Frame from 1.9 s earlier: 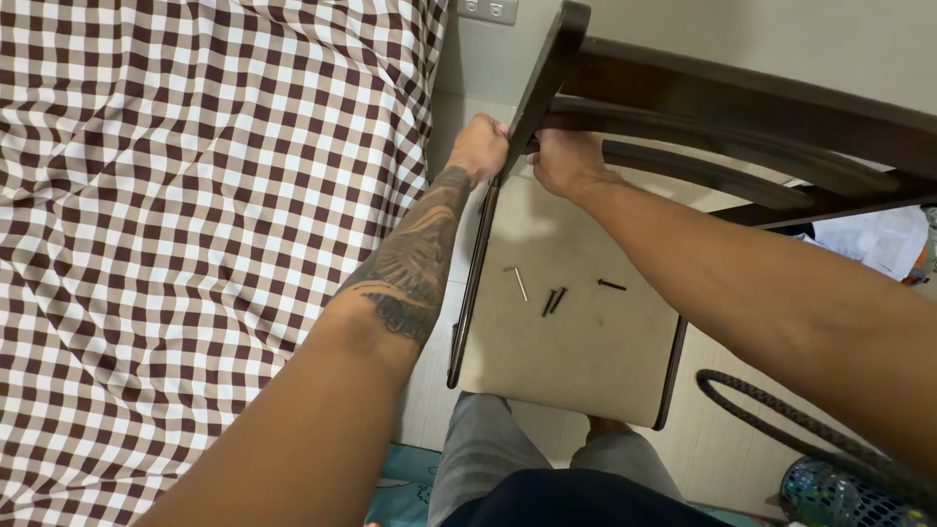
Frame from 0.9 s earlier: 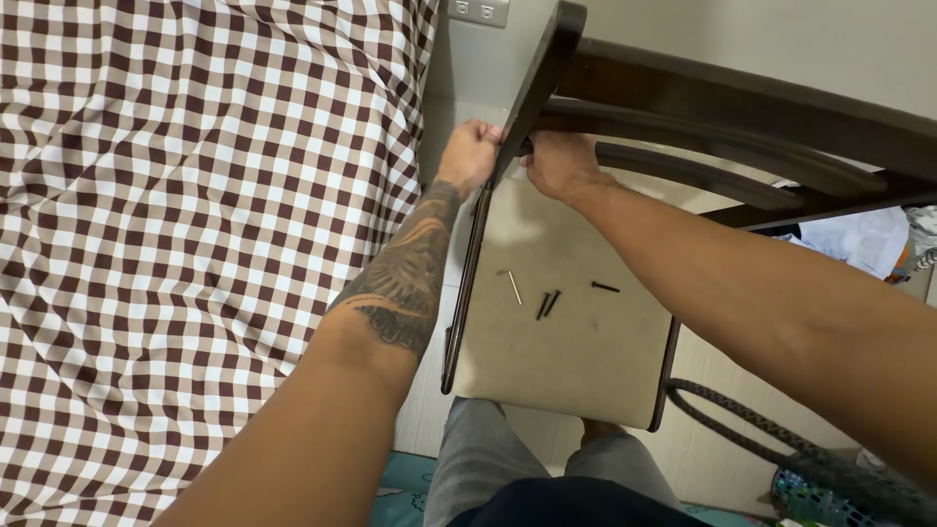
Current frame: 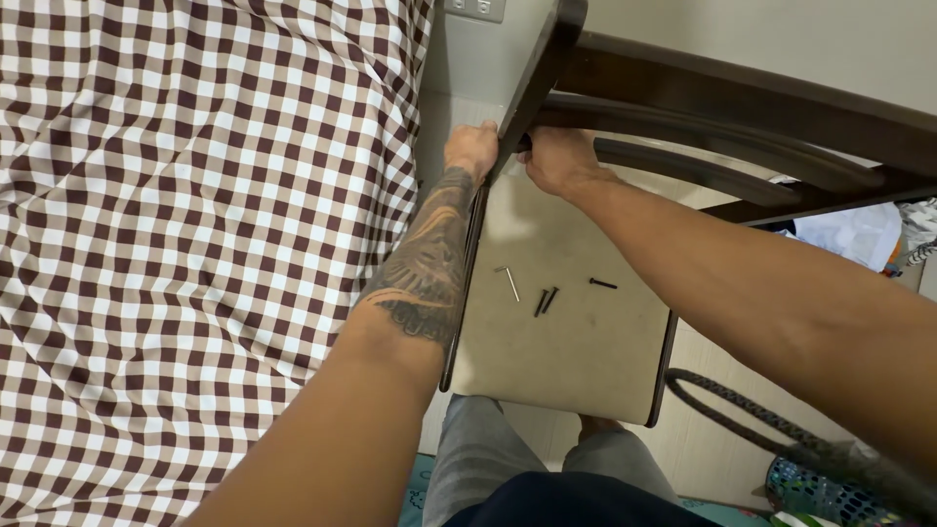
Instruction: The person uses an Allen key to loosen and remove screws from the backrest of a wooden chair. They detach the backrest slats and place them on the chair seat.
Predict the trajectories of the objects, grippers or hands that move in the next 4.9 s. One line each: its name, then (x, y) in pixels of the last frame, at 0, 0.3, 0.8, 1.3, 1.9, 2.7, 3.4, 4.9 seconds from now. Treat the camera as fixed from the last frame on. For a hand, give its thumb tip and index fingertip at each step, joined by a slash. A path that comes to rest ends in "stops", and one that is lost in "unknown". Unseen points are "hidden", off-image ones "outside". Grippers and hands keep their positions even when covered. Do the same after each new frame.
black screw: hidden hidden (488, 139) (492, 139) (505, 271) (519, 303) stops
dark wooden backrest slat: (758, 100) (758, 100) (758, 100) (758, 100) (758, 100) (758, 100) (758, 100) (567, 171)
dark wooden backrest slat: (674, 164) (671, 162) (673, 160) (674, 160) (659, 166) (671, 187) (674, 176) (692, 185)
left hand: (489, 119)/(483, 145) (491, 134)/(497, 134) (482, 123)/(495, 126) (476, 114)/(474, 144) (504, 256)/(496, 262) (525, 152)/(507, 97) (488, 139)/(485, 120) (485, 89)/(516, 102)
right hand: (525, 155)/(528, 147) (528, 154)/(526, 144) (528, 154)/(526, 143) (529, 154)/(530, 145) (514, 159)/(523, 133) (519, 157)/(524, 125) (537, 149)/(543, 120) (569, 185)/(578, 156)

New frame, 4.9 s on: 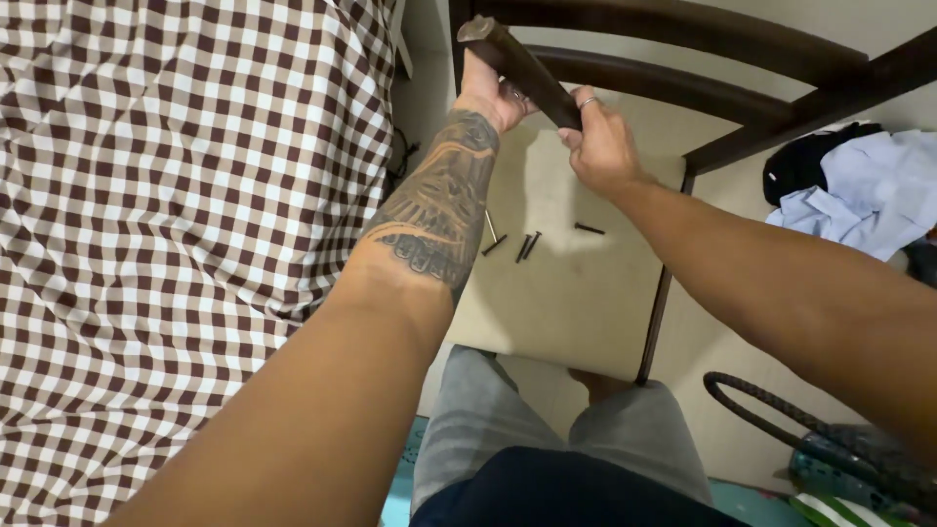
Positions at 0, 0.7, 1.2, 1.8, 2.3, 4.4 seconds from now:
dark wooden backrest slat: (539, 85) (598, 277) stops
dark wooden backrest slat: (659, 83) (659, 83) (659, 83) (659, 83) (664, 88) (549, 287)
dark wooden backrest slat: (688, 25) (688, 25) (707, 51) (704, 39) (704, 39) hidden
left hand: (482, 26)/(517, 42) (499, 70)/(487, 78) (509, 52)/(511, 19) (500, 64)/(513, 11) (503, 48)/(501, 22) (514, 99)/(468, 69)
right hand: (567, 128)/(577, 96) (608, 180)/(615, 170) (539, 46)/(537, 18) (529, 113)/(527, 72) (505, 83)/(511, 56) unknown

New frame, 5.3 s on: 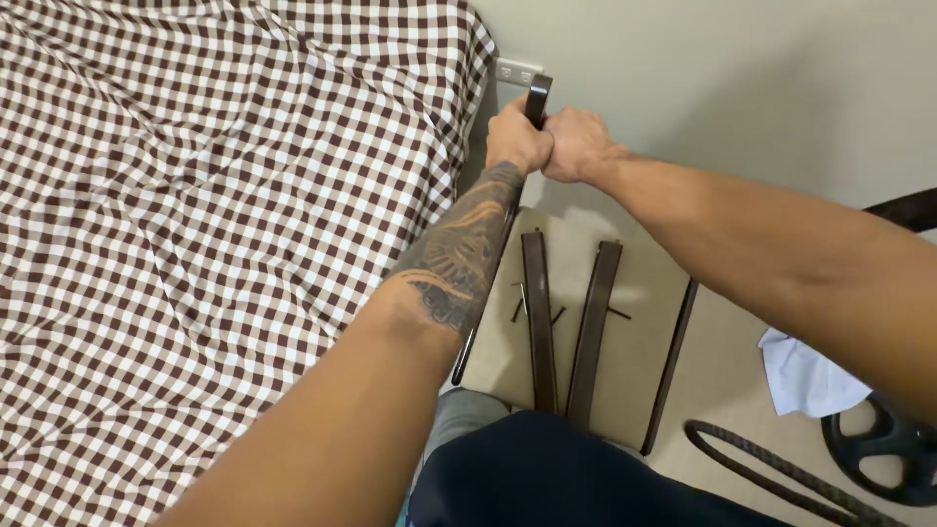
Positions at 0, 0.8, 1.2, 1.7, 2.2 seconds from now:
dark wooden backrest slat: (703, 190) (653, 195) (662, 218) (561, 298) (603, 323)
left hand: (545, 127)/(541, 114) (543, 130)/(539, 113) (538, 126)/(513, 125) (487, 226)/(496, 239) (536, 224)/(537, 239)
right hand: (556, 161)/(550, 150) (534, 171)/(550, 159) (532, 212)/(532, 201) (487, 273)/(492, 209) (586, 344)/(616, 316)

